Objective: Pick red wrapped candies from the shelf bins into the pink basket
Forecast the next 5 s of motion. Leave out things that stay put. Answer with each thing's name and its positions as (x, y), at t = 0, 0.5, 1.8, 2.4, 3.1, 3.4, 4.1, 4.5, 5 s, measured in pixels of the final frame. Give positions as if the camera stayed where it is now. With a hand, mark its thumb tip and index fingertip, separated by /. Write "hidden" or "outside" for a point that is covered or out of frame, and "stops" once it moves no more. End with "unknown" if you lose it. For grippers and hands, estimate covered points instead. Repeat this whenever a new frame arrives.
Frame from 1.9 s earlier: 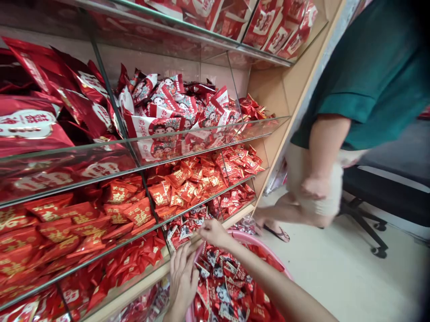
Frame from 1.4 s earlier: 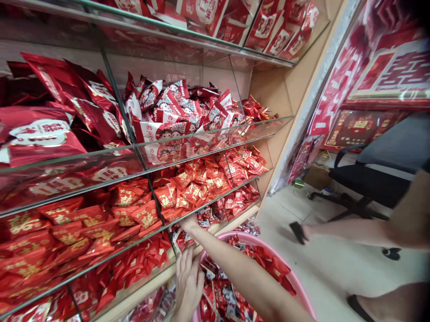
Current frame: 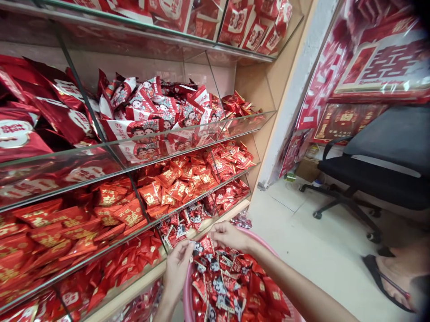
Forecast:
pink plastic basket: (241, 286) (241, 286) (240, 287) (232, 282) (241, 288) (242, 290) (237, 287) (236, 280) (238, 278)
red cartoon-printed candy packet: (204, 244) (214, 251) hidden hidden hidden hidden hidden hidden hidden
red cartoon-printed candy packet: hidden hidden hidden hidden (206, 231) (239, 258) hidden hidden hidden
left hand: (193, 244)/(193, 241) (203, 249)/(201, 257) (194, 271)/(193, 261) (191, 269)/(189, 258) (192, 270)/(190, 258) (193, 270)/(190, 259) (193, 270)/(190, 258) (191, 271)/(188, 259) (187, 270)/(187, 262)
right hand: (207, 234)/(214, 242) (223, 246)/(228, 254) (246, 261)/(253, 268) (187, 220)/(185, 220) (210, 222)/(214, 230) (243, 250)/(250, 259) (223, 255)/(225, 262) (164, 223)/(167, 219) (185, 217)/(182, 220)

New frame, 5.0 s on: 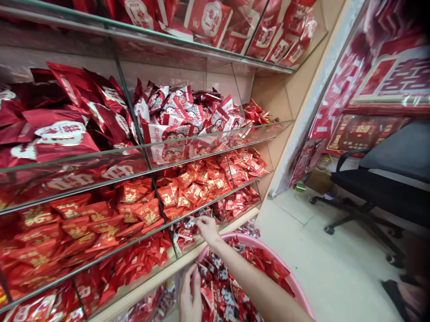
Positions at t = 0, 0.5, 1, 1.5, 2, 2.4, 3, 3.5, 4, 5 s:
pink plastic basket: (251, 288) (260, 297) (260, 297) (260, 297) (257, 298) (255, 297) (252, 297) (253, 294) (252, 296) (256, 304)
red cartoon-printed candy packet: (193, 228) (220, 244) (231, 253) (255, 286) (263, 290) hidden hidden hidden hidden hidden
red cartoon-printed candy packet: hidden hidden hidden hidden hidden hidden hidden hidden (196, 221) outside
left hand: (197, 274)/(196, 266) (224, 262)/(224, 267) (232, 269)/(232, 281) (249, 296)/(249, 312) (208, 266)/(210, 261) (207, 268)/(205, 259) (208, 271)/(204, 254) (209, 273)/(204, 255) stops
right hand: (196, 220)/(193, 223) (233, 244)/(230, 244) (246, 250)/(242, 255) (267, 277)/(266, 289) (274, 284)/(273, 298) (263, 288)/(269, 303) (198, 229)/(196, 228) (189, 219)/(186, 219) (199, 216)/(198, 220) (275, 319)/outside

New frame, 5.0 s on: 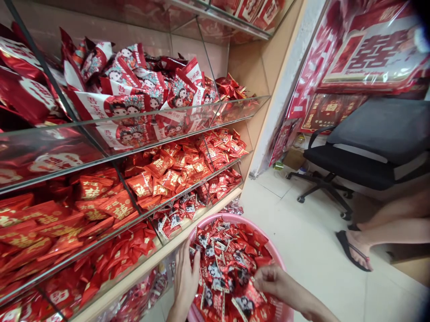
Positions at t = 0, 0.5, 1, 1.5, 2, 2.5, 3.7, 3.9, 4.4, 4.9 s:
pink plastic basket: (236, 274) (235, 271) (233, 268) (234, 267) (234, 269) (235, 272) (235, 269) (235, 269) (234, 267) (236, 263)
red cartoon-printed candy packet: hidden hidden hidden (166, 229) (193, 230) (242, 258) hidden hidden hidden hidden
right hand: (253, 282)/(260, 291) (225, 261)/(228, 267) (167, 223)/(171, 227) (161, 219)/(168, 223) (201, 227)/(206, 231) (250, 252)/(257, 260) (244, 253)/(254, 266) (224, 231)/(231, 242) (178, 219)/(183, 224) (176, 222)/(182, 223)

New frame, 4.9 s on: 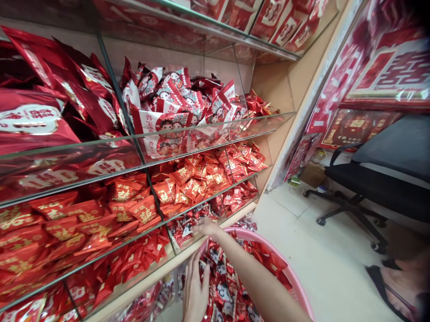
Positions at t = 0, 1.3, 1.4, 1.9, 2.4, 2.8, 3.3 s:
pink plastic basket: (253, 286) (253, 296) (252, 295) (249, 287) (246, 280) (249, 280) (251, 290)
right hand: (190, 230)/(196, 232) (254, 280)/(265, 291) (252, 280)/(263, 292) (228, 237)/(236, 250) (199, 210)/(201, 211) (203, 209)/(202, 215) (225, 221)/(224, 230)

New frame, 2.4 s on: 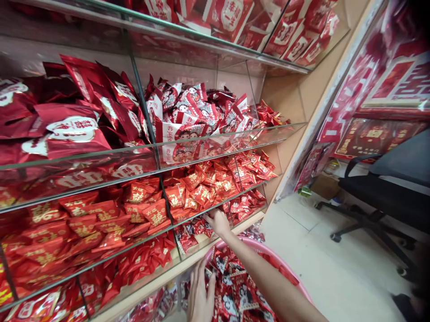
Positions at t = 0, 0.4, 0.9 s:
pink plastic basket: (254, 293) (256, 294) (259, 305)
right hand: (206, 216)/(208, 216) (210, 215)/(209, 221) (233, 229)/(232, 238)

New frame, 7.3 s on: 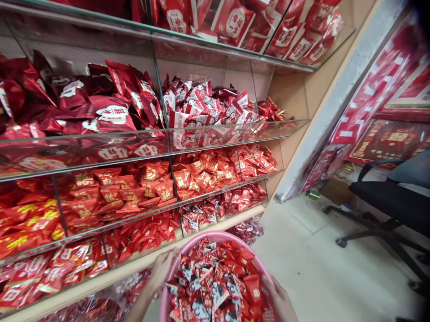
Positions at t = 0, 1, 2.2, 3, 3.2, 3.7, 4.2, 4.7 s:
pink plastic basket: (219, 288) (219, 291) (220, 299) (217, 288) (219, 286) (219, 287) (219, 293) (219, 292)
red cartoon-printed candy packet: hidden hidden hidden hidden (216, 209) (219, 211) (236, 250) (256, 298)
right hand: (264, 274)/(256, 271) (220, 204)/(222, 207) outside (220, 215)/(219, 211) (217, 211)/(215, 210) (224, 208)/(225, 214) (248, 251)/(251, 257) (267, 299)/(277, 309)

